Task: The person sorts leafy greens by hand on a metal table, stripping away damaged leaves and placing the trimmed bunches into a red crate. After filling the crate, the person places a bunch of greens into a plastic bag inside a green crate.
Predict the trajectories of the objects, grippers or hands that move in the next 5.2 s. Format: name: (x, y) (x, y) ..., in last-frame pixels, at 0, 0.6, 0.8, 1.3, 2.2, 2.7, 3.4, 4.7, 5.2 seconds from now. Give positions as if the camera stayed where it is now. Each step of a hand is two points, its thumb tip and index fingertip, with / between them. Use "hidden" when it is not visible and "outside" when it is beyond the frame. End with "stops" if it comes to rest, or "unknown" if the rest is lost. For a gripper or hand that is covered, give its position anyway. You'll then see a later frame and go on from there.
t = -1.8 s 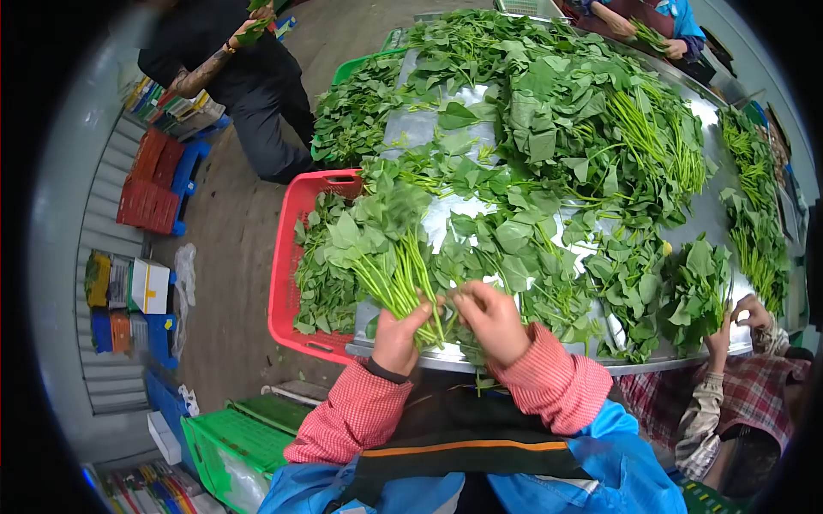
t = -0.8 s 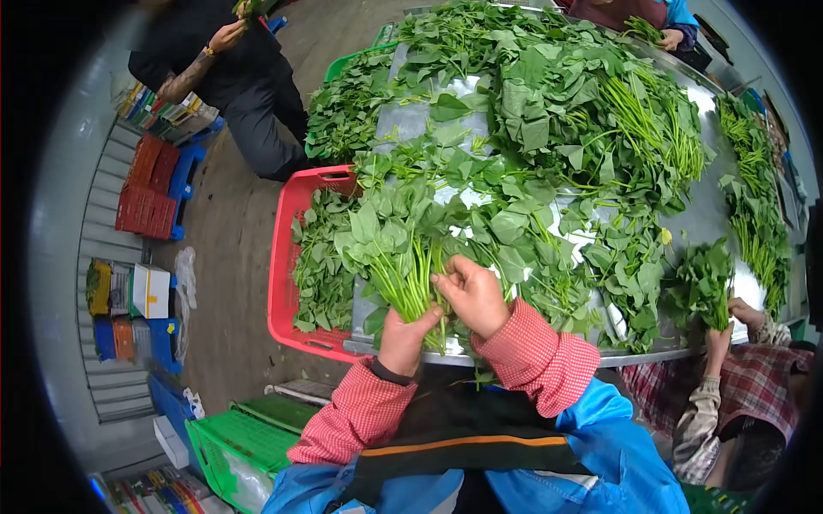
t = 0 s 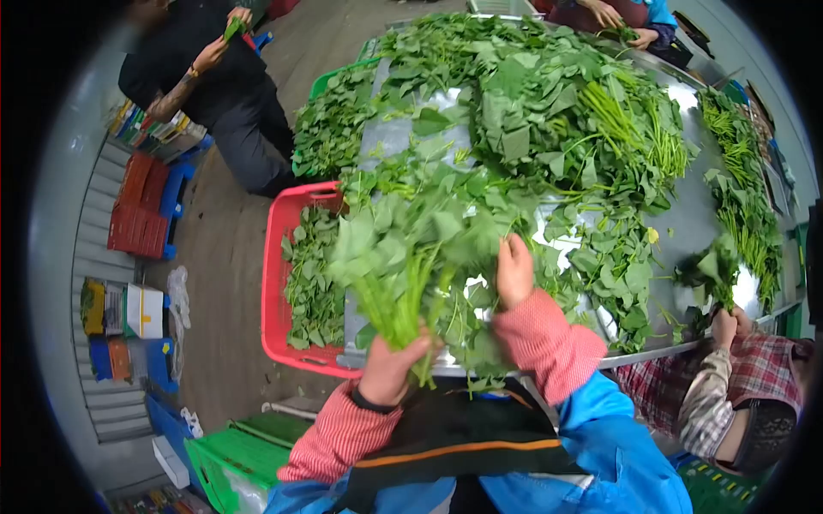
bunch of trimmed leafy greens: (396, 272) (369, 262) (375, 235) (419, 207) (313, 238) (362, 252) (373, 254) (327, 271) (330, 291)
left hand: (428, 337)/(421, 320) (398, 300)/(402, 293) (416, 286)/(411, 277) (465, 271)/(457, 251) (347, 236)/(356, 237) (393, 268)/(402, 267) (398, 278)/(401, 274) (350, 294)/(355, 292) (348, 314)/(354, 317)
right hand: (495, 239)/(495, 249) (539, 218)/(537, 222) (534, 223)/(526, 230) (490, 239)/(496, 237) (511, 309)/(519, 317) (444, 331)/(447, 334) (434, 301)/(431, 310) (459, 305)/(467, 303) (416, 286)/(430, 280)

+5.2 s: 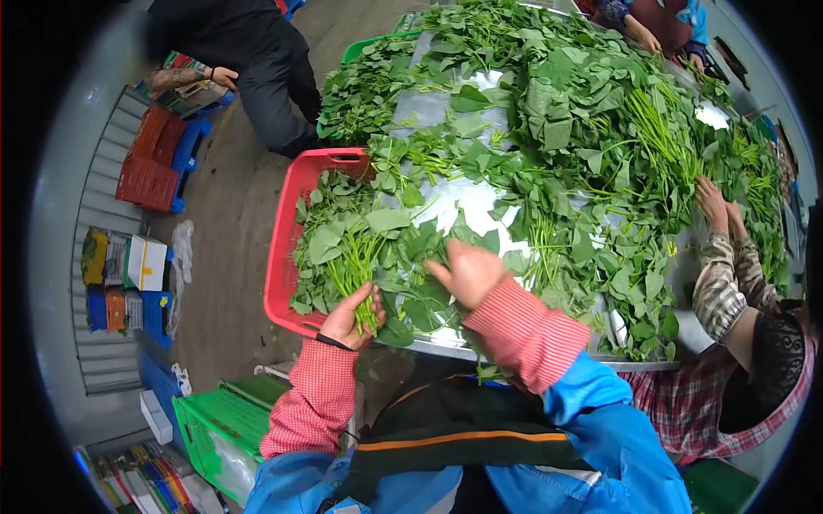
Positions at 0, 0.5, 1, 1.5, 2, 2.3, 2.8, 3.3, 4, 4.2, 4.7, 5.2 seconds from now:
bunch of trimmed leafy greens: (350, 257) (321, 229) (382, 196) (439, 205) (502, 207) (478, 214) (376, 212) (415, 228) (427, 223) (469, 221) (509, 261) (408, 284)
left hand: (365, 283)/(371, 287) (343, 265)/(348, 271) (397, 244)/(401, 248) (459, 244)/(462, 246) (535, 258)/(532, 247) (519, 248)/(521, 243) (441, 225)/(442, 222) (457, 253)/(463, 253) (463, 268)/(470, 268) (488, 293)/(486, 282) (461, 315)/(460, 291) (454, 357)/(433, 329)
right hand: (441, 263)/(456, 258) (474, 253)/(489, 225) (452, 264)/(476, 241) (606, 198)/(607, 194) (545, 271)/(544, 265) (539, 291)/(547, 289) (569, 251)/(564, 252) (540, 295)/(536, 288) (551, 269)/(559, 262) (505, 318)/(505, 281) (475, 338)/(451, 306) (406, 364)/(405, 331)

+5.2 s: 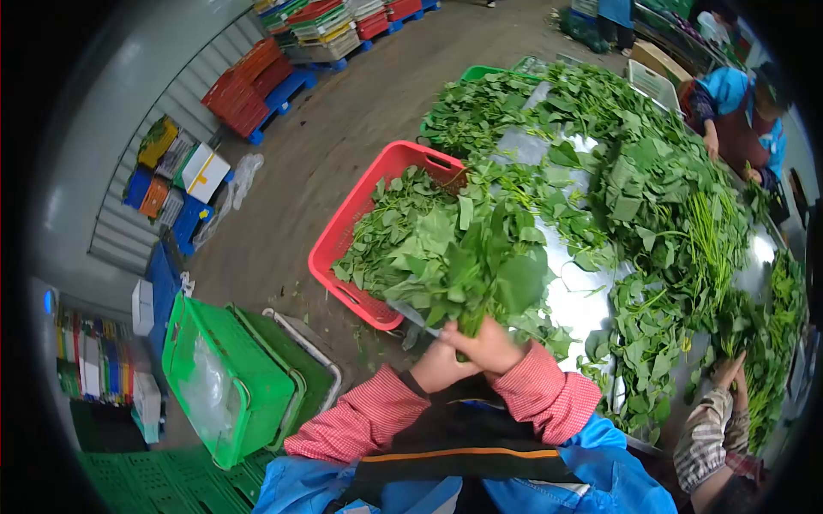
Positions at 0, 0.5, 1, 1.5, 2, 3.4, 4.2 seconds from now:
bunch of trimmed leafy greens: (473, 272) (396, 276) (293, 357) (324, 322) (205, 315) hidden hidden
left hand: (481, 352)/(473, 322) (377, 397)/(377, 366) (249, 353)/(231, 334) (265, 403)/(261, 395) (215, 394)/(216, 396) (237, 354)/(236, 345) (575, 374)/(580, 365)
right hand: (443, 337)/(451, 312) (414, 304)/(418, 302) (317, 381)/(324, 394) (344, 360)/(347, 360) (224, 341)/(221, 329) (354, 340)/(362, 326) (694, 241)/(713, 235)

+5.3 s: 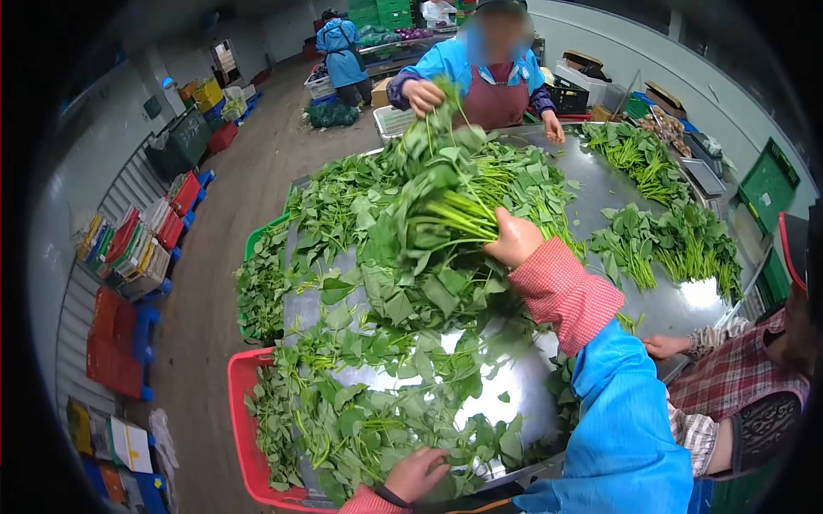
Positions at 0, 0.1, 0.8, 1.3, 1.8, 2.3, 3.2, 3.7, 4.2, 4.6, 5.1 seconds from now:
bunch of long-stemmed leafy greens: (444, 216) (450, 217) (494, 222) (483, 280) (463, 306) (350, 406) (383, 379) (327, 369) (375, 436) (325, 454) (349, 456)
left hand: (448, 468)/(446, 455) (447, 470)/(446, 457) (442, 456)/(443, 442) (462, 331)/(469, 328) (462, 348)/(479, 347) (376, 418)/(399, 408) (416, 392)/(435, 367) (350, 373)/(334, 350) (396, 441)/(387, 410) (344, 454)/(338, 433) (361, 468)/(360, 454)
right hand: (489, 244)/(501, 221) (489, 255)/(501, 228) (506, 285)/(503, 277) (488, 342)/(494, 325) (485, 374)/(499, 352) (411, 433)/(408, 410) (434, 420)/(430, 394) (410, 390)/(420, 346) (392, 415)/(384, 393) (544, 425)/(552, 420) (529, 463)/(536, 462)

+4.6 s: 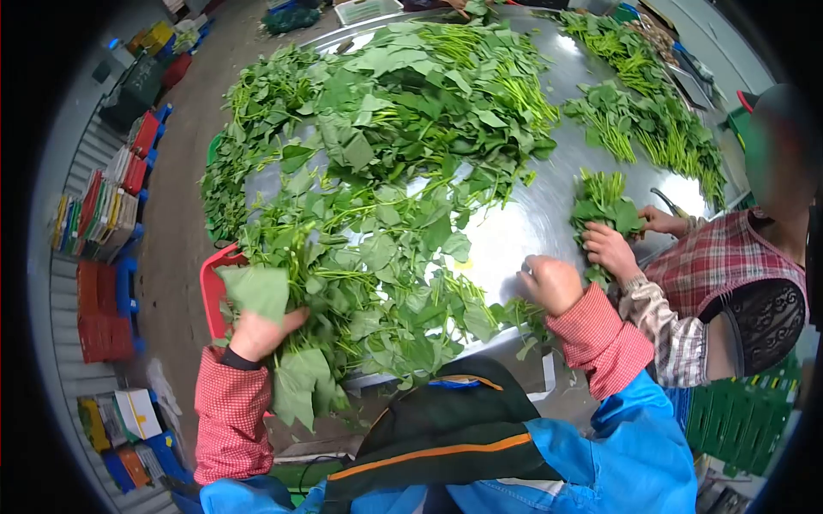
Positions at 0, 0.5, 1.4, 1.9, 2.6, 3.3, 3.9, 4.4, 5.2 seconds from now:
bunch of long-stemmed leafy greens: (283, 315) (308, 314) (295, 336) (321, 330) (332, 320) (315, 324) (253, 420) (225, 386) (304, 293)
left hand: (303, 311)/(296, 288) (323, 326)/(321, 310) (312, 344)/(310, 327) (334, 329)/(332, 318) (344, 318)/(349, 303) (326, 322)/(312, 299) (253, 409)/(246, 399) (212, 378)/(210, 362) (293, 253)/(298, 250)
right hand: (523, 273)/(531, 269) (510, 322)/(518, 321) (439, 318)/(447, 303) (416, 297)/(418, 266) (380, 302)/(369, 287) (417, 278)/(416, 253) (324, 315)/(329, 275) (346, 274)/(337, 246) (322, 318)/(310, 298)

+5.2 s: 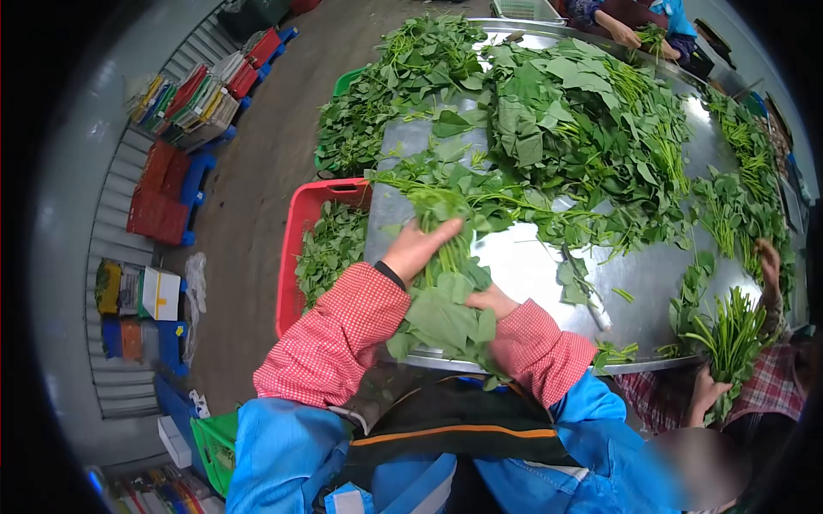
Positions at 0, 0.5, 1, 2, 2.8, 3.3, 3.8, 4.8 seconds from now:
bunch of long-stemmed leafy greens: (444, 263) (458, 271) (462, 275) (422, 275) (401, 296) (395, 302) (407, 311) (402, 296)
left hand: (454, 222)/(450, 218) (373, 239)/(411, 253) (309, 206)/(313, 186) (389, 320)/(396, 268) (393, 329)/(368, 277) (375, 322)/(371, 284) (401, 349)/(378, 289) (404, 343)/(373, 286)
right hand: (456, 296)/(443, 269) (475, 298)/(463, 279) (474, 308)/(460, 287) (482, 331)/(481, 306) (532, 235)/(525, 234) (572, 230)/(562, 227) (555, 227)/(545, 222) (486, 302)/(487, 294)

